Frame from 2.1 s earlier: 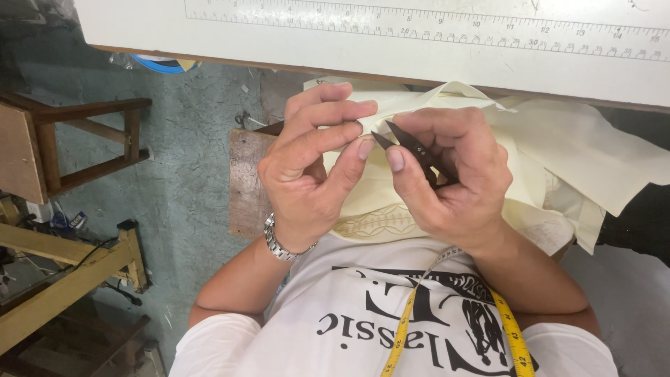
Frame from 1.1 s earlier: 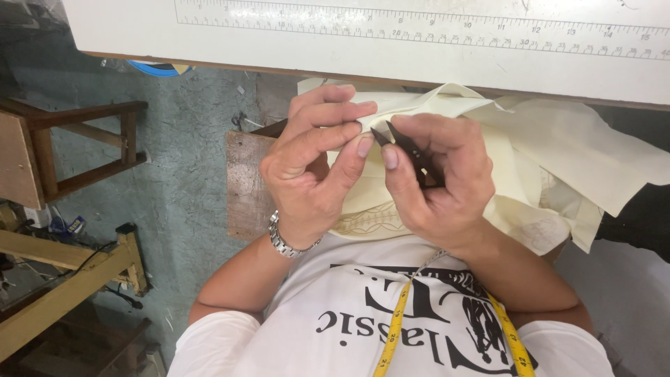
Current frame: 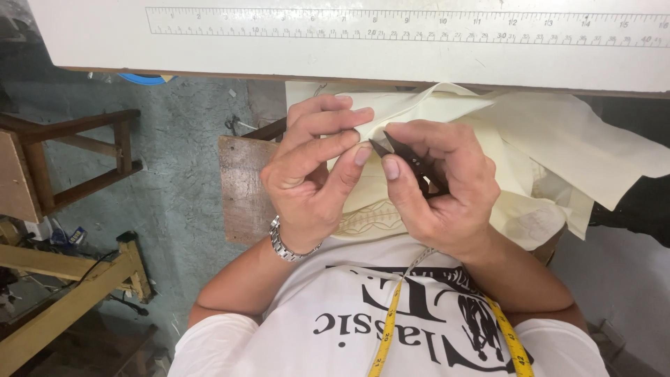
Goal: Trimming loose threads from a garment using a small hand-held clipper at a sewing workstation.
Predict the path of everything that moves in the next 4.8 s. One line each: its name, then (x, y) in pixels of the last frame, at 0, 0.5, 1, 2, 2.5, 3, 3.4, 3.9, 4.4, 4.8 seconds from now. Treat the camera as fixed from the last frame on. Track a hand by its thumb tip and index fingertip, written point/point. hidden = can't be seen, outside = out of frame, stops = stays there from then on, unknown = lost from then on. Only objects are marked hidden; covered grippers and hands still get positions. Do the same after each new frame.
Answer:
cream embroidered garment: (403, 111) (402, 114) (405, 114) (416, 113) (417, 112) (425, 111) (434, 105) (432, 101) stops
black thread snips: (414, 163) (415, 165) (419, 165) (427, 162) (425, 162) (429, 161) (437, 154) stops
left hand: (363, 149)/(361, 142) (369, 152)/(365, 144) (372, 150)/(367, 143) (381, 146)/(380, 138) (378, 147)/(378, 137) (391, 144)/(391, 136) (395, 132)/(395, 126) (392, 130)/(391, 120) stops
right hand: (390, 157)/(401, 132) (395, 160)/(407, 135) (398, 158)/(409, 133) (404, 157)/(421, 130) (402, 156)/(417, 130) (414, 151)/(433, 127) (420, 147)/(439, 123) (414, 145)/(432, 121) stops

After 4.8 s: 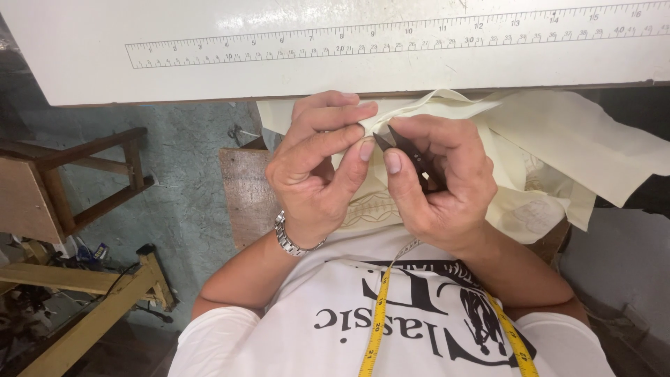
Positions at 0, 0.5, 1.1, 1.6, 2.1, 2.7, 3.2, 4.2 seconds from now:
cream embroidered garment: (406, 109) (406, 117) (408, 108) (409, 125) (413, 112) (417, 113) (418, 109) (416, 194)
black thread snips: (415, 157) (433, 164) (420, 157) (452, 146) (426, 159) (426, 161) (427, 159) (449, 150)
left hand: (367, 143)/(364, 135) (368, 140)/(367, 133) (371, 143)/(369, 134) (382, 147)/(380, 140) (376, 144)/(375, 135) (378, 145)/(377, 135) (378, 145)/(377, 135) (396, 152)/(401, 141)
right hand: (393, 154)/(404, 126) (416, 152)/(436, 127) (399, 153)/(412, 125) (434, 138)/(457, 116) (404, 155)/(419, 129) (404, 157)/(419, 132) (406, 155)/(419, 129) (421, 150)/(443, 121)

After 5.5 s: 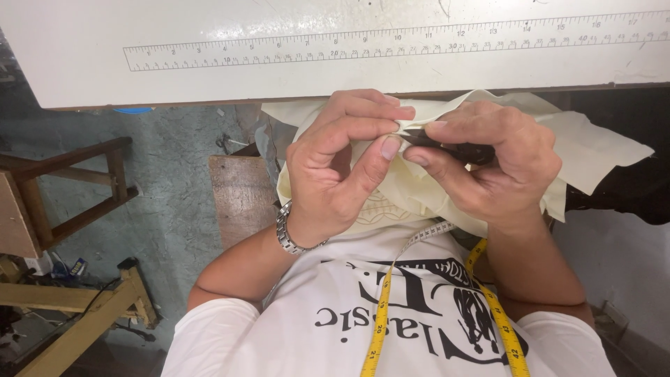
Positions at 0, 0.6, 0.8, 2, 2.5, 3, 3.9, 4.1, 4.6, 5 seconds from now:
cream embroidered garment: (410, 186) (429, 178) (426, 185) (428, 166) (450, 186) (470, 162) (466, 160) (476, 156) (478, 127) (484, 130)
black thread snips: (446, 145) (505, 146) (473, 143) (472, 162) (522, 177) (514, 185) (507, 172) (531, 172) (500, 170) (493, 175)
left hand: (393, 142)/(399, 132) (415, 138)/(408, 111) (410, 132)/(403, 116) (402, 132)/(404, 122) (431, 179)/(438, 167) (457, 154)/(455, 144) (457, 152)/(453, 149) (457, 154)/(455, 146) (458, 149)/(456, 143) (448, 155)/(450, 148)
right hand: (407, 152)/(434, 126) (432, 153)/(476, 104) (422, 124)/(431, 104) (400, 194)/(445, 138) (473, 179)/(477, 183) (487, 167)/(496, 150) (485, 152)/(499, 137) (509, 158)/(520, 143) (473, 159)/(480, 138) (465, 166)/(475, 148)

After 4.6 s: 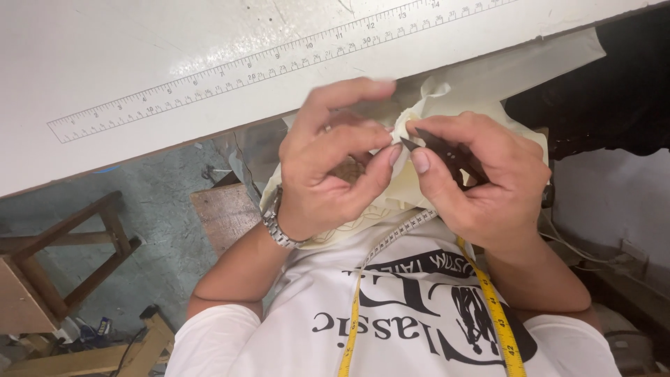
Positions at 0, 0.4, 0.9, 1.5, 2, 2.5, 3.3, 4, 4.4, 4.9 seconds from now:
cream embroidered garment: (410, 117) (418, 118) (421, 113) (423, 115) (423, 120) (420, 117) (423, 114) (421, 121) (424, 121) (410, 151)
right hand: (416, 150)/(419, 127) (412, 157)/(417, 137) (410, 153)/(418, 130) (406, 150)/(416, 132) (408, 157)/(422, 137) (406, 155)/(419, 133) (408, 150)/(416, 135) (412, 157)/(423, 140) (415, 156)/(423, 138) (432, 142)/(445, 126)

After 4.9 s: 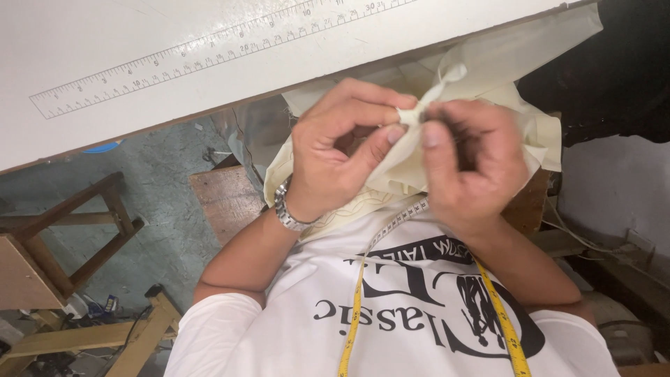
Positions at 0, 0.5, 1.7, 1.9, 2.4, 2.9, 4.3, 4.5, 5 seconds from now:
cream embroidered garment: (414, 131) (434, 105) (427, 142) (415, 153) (416, 154) (428, 163) (418, 167) (425, 149) (416, 120)
black thread snips: (455, 138) (452, 145) (492, 140) (472, 137) (453, 130) (442, 140) (457, 139) (492, 120) (466, 151)
left hand: (402, 130)/(403, 120) (401, 134)/(404, 123) (403, 142)/(408, 130) (400, 141)/(403, 130) (406, 134)/(403, 125) (416, 143)/(411, 133) (404, 144)/(405, 131) (400, 142)/(401, 129) (399, 140)/(397, 127)
right hand: (438, 122)/(452, 105) (422, 140)/(436, 121) (449, 140)/(489, 107) (428, 138)/(451, 106) (429, 140)/(435, 105) (437, 144)/(441, 116) (422, 148)/(437, 126) (448, 138)/(474, 96) (435, 146)/(438, 125)

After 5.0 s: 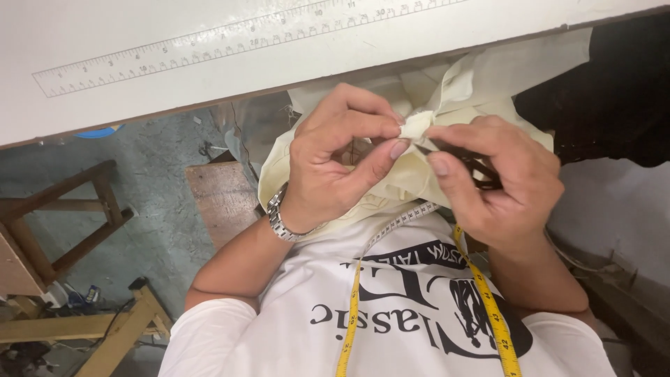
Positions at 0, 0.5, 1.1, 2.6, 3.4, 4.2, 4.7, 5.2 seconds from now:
cream embroidered garment: (421, 126) (425, 138) (416, 165) (384, 148) (375, 135) (398, 113) (407, 114) (410, 114)
black thread snips: (466, 160) (472, 156) (444, 139) (430, 153) (428, 122) (444, 137) (436, 143) (433, 143)
left hand: (403, 144)/(402, 132) (403, 150)/(399, 141) (403, 140)/(407, 130) (370, 149)/(370, 145) (365, 134)/(361, 133) (386, 132)/(386, 121) (385, 138)/(384, 132) (389, 138)/(386, 130)
right hand: (436, 153)/(441, 133) (435, 166)/(454, 130) (417, 145)/(435, 122) (388, 142)/(392, 123) (384, 121)/(388, 114) (417, 149)/(415, 135) (414, 148)/(419, 144) (412, 146)/(421, 144)

